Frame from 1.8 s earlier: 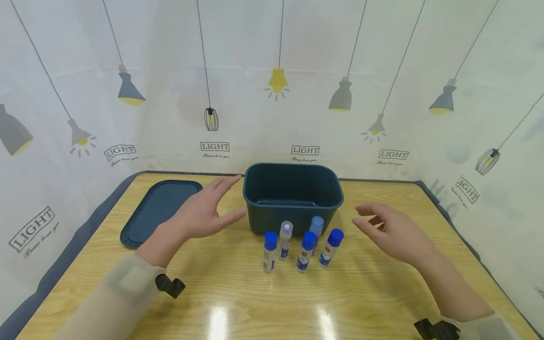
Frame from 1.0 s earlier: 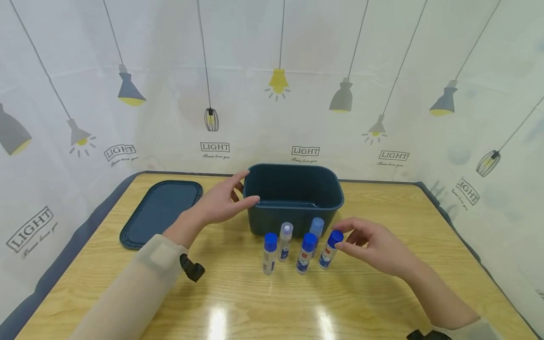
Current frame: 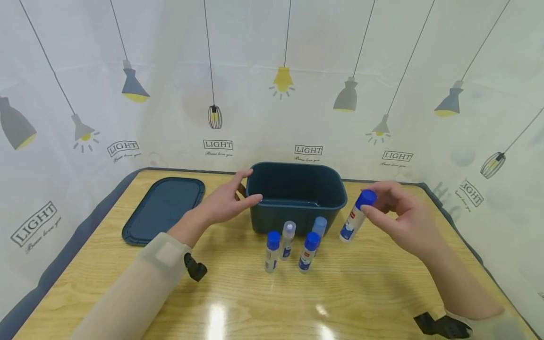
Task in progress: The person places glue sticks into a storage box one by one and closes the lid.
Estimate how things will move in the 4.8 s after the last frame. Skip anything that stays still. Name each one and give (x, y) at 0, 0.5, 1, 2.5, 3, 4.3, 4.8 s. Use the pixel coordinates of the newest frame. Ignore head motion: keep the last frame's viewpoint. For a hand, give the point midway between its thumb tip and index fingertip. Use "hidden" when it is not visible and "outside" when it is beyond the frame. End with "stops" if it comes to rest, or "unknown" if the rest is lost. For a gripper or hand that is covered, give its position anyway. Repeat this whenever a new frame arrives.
glue stick with dark blue cap: (357, 215) (344, 177) (308, 171) (277, 187) stops
right hand: (359, 200) (349, 162) (311, 156) (277, 178) (283, 166) (312, 239) (304, 246)

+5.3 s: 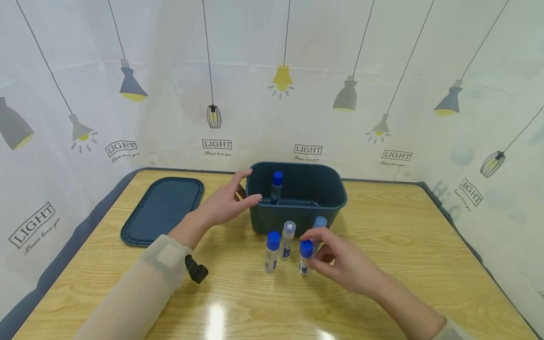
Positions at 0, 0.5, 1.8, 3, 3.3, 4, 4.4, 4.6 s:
glue stick with dark blue cap: (305, 257) (314, 256) (323, 170) (297, 183) (297, 186) stops
right hand: (304, 248) (314, 242) (325, 157) (299, 172) stops

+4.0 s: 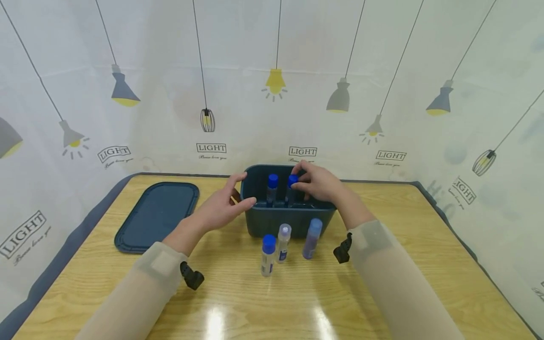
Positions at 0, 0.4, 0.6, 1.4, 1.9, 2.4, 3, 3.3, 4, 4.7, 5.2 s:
translucent light blue glue stick: (312, 239) (312, 239) (312, 239) (312, 239) (312, 239) (312, 239) (310, 241) (311, 240) (317, 238) (333, 192) (333, 172)
right hand: (292, 180) (292, 179) (293, 176) (312, 173) (323, 209) (315, 228) (313, 230) (313, 228) (320, 222) (339, 179) (335, 158)

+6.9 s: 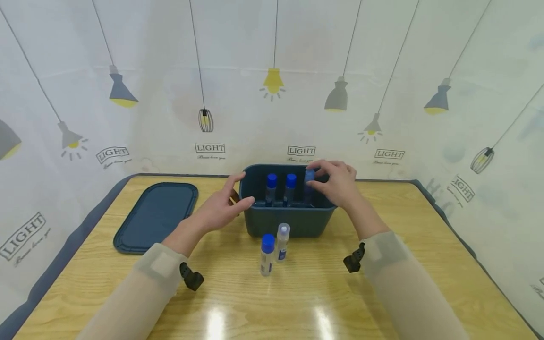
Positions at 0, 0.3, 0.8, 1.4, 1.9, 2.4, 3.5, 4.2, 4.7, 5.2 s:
glue stick with clear cap: (282, 243) (282, 243) (282, 243) (282, 243) (282, 243) (282, 243) (282, 243) (282, 244) (290, 240) (304, 212)
right hand: (307, 175) (307, 178) (307, 180) (307, 179) (308, 175) (317, 161) (285, 231) (283, 233) (291, 225) (308, 200)

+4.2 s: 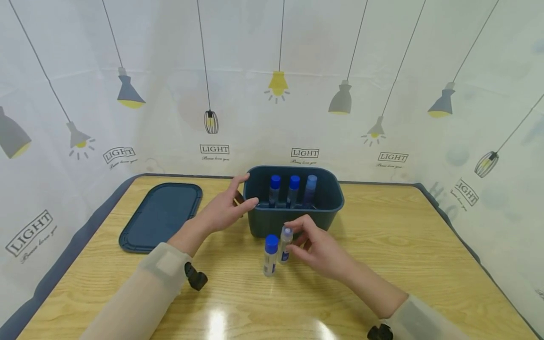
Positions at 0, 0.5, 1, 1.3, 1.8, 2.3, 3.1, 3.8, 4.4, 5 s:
glue stick with clear cap: (286, 245) (294, 241) (308, 213) (312, 191) (310, 184) (290, 190) (280, 197) (279, 199) stops
right hand: (286, 234) (295, 226) (313, 201) (321, 181) (315, 173) (292, 180) (281, 190) (278, 193) (277, 195) (278, 190)

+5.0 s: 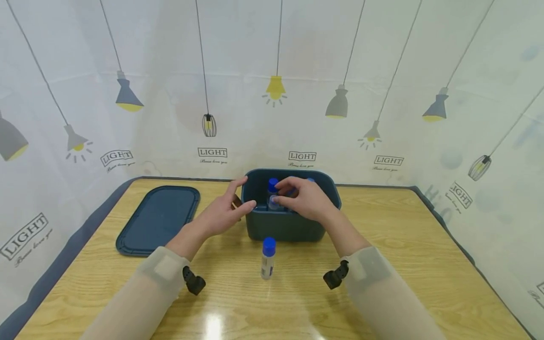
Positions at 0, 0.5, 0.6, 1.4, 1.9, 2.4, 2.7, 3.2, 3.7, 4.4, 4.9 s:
glue stick with dark blue cap: (268, 259) (268, 259) (268, 259) (268, 258) (276, 250) (297, 216) (316, 194) (328, 183) (319, 189) (302, 193) (296, 200)
right hand: (276, 192) (275, 205) (271, 220) (268, 246) (276, 235) (300, 202) (318, 181) (330, 172) (317, 178) (300, 182) (295, 194)

